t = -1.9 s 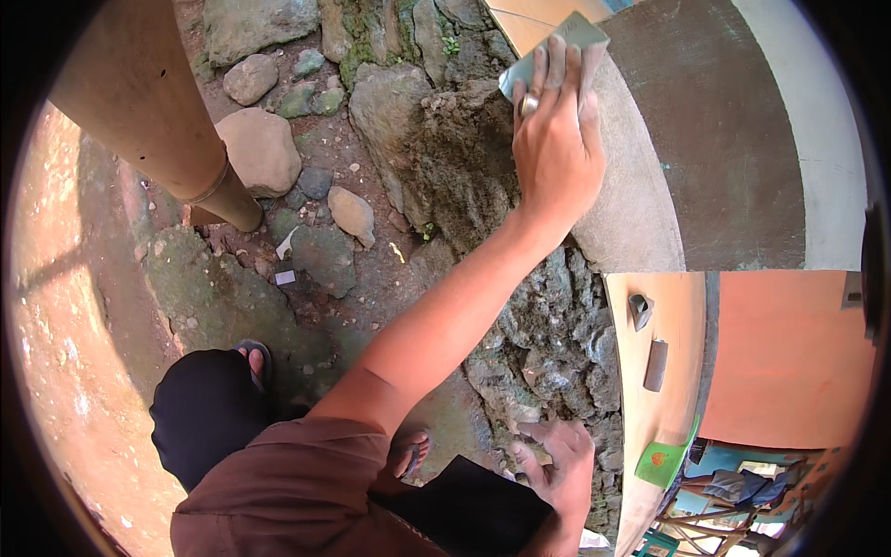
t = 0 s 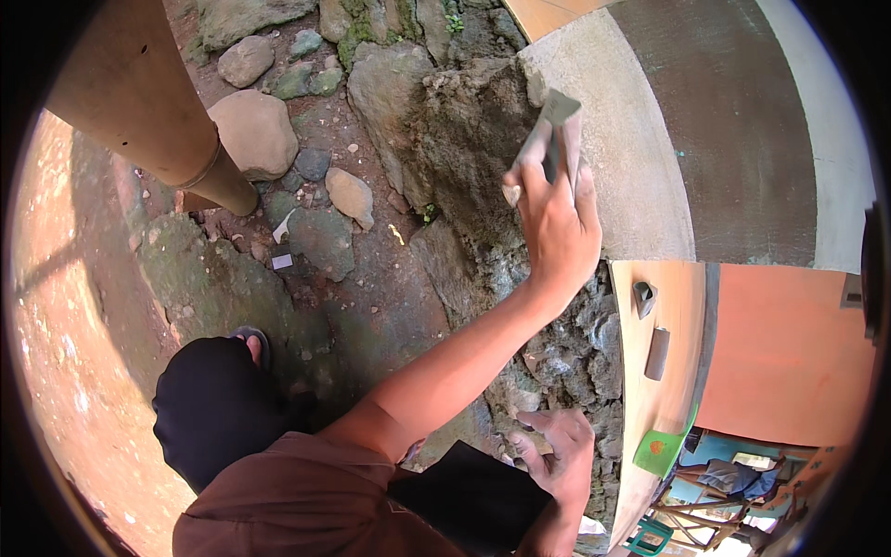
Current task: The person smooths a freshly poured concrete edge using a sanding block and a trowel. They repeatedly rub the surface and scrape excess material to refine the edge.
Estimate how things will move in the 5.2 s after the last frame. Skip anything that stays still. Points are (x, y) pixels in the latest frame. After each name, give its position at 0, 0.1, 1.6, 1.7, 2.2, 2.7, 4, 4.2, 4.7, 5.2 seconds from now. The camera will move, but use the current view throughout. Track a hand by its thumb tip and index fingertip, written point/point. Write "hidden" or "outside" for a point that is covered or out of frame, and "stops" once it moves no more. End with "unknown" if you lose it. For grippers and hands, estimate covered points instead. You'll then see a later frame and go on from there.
folded sheet of sandpaper: (557, 131) (569, 167) (521, 97) (551, 169) (544, 126) (549, 106) (557, 96) (569, 37) (549, 135) outside
left hand: (585, 175)/(569, 127) (591, 197)/(579, 149) (548, 130)/(542, 138) (571, 196)/(558, 149) (571, 153)/(567, 133) (566, 139)/(557, 141) (583, 139)/(587, 87) (611, 81)/(605, 31) (560, 177)/(569, 132) outside
right hand: (510, 436)/(525, 417) (515, 430)/(530, 413) (505, 451)/(518, 435) (508, 446)/(526, 429) (505, 438)/(522, 422) (495, 446)/(512, 427) (516, 438)/(531, 421) (502, 455)/(518, 438) (505, 466)/(527, 447) (511, 477)/(534, 453)

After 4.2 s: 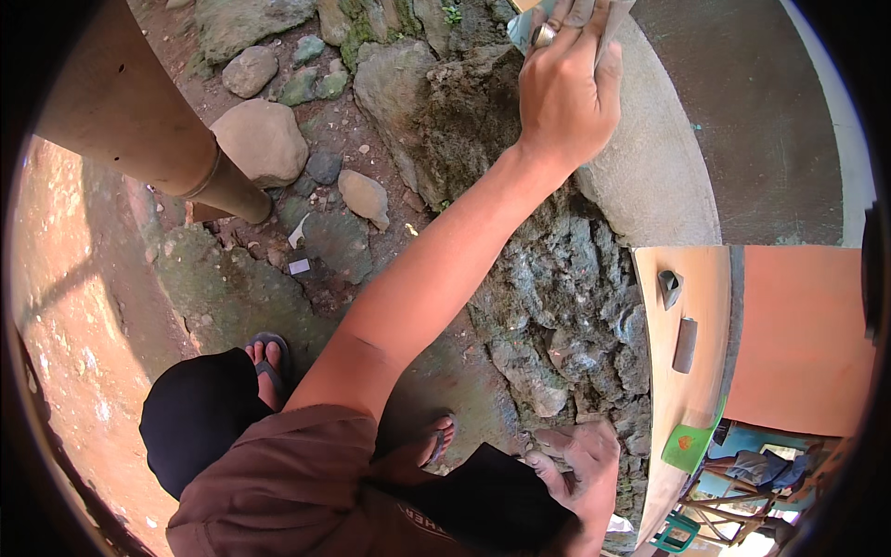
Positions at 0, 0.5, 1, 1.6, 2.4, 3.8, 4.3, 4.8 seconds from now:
folded sheet of sandpaper: (568, 14) (560, 118) outside (494, 47) (496, 19) (515, 81) (500, 27) (521, 64)
left hand: (617, 55)/(604, 5) (576, 161)/(581, 114) outside (487, 75)/(516, 48) outside (526, 28)/(515, 28) outside (542, 10)/(524, 19)
right hand: (528, 455)/(544, 437) (530, 468)/(553, 447) (535, 479)/(560, 454) (536, 478)/(560, 457) (530, 469)/(553, 447) (532, 474)/(556, 462) (537, 473)/(560, 463) (532, 468)/(554, 452)

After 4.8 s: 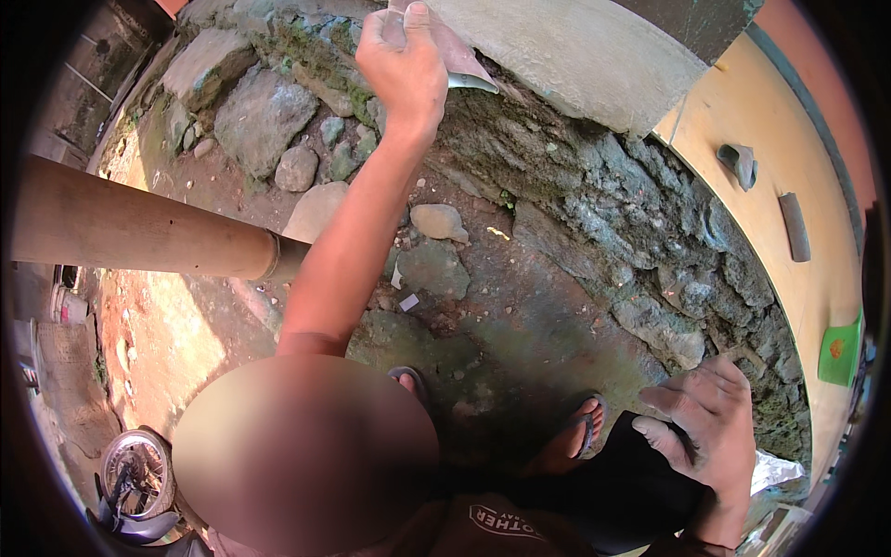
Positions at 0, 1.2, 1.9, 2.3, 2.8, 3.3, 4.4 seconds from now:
folded sheet of sandpaper: (447, 50) (446, 39) (454, 54) (473, 58) (471, 59) (488, 71) (463, 55)
left hand: (418, 4)/(419, 18) outside/(415, 12) (423, 5)/(422, 21) (433, 11)/(434, 28) (432, 17)/(435, 34) (453, 25)/(452, 40) (416, 19)/(425, 28)
right hand: (637, 428)/(655, 403) (634, 422)/(654, 389) (639, 423)/(659, 395) (641, 423)/(661, 391) (648, 425)/(668, 400) (650, 426)/(671, 400) (656, 424)/(676, 399)

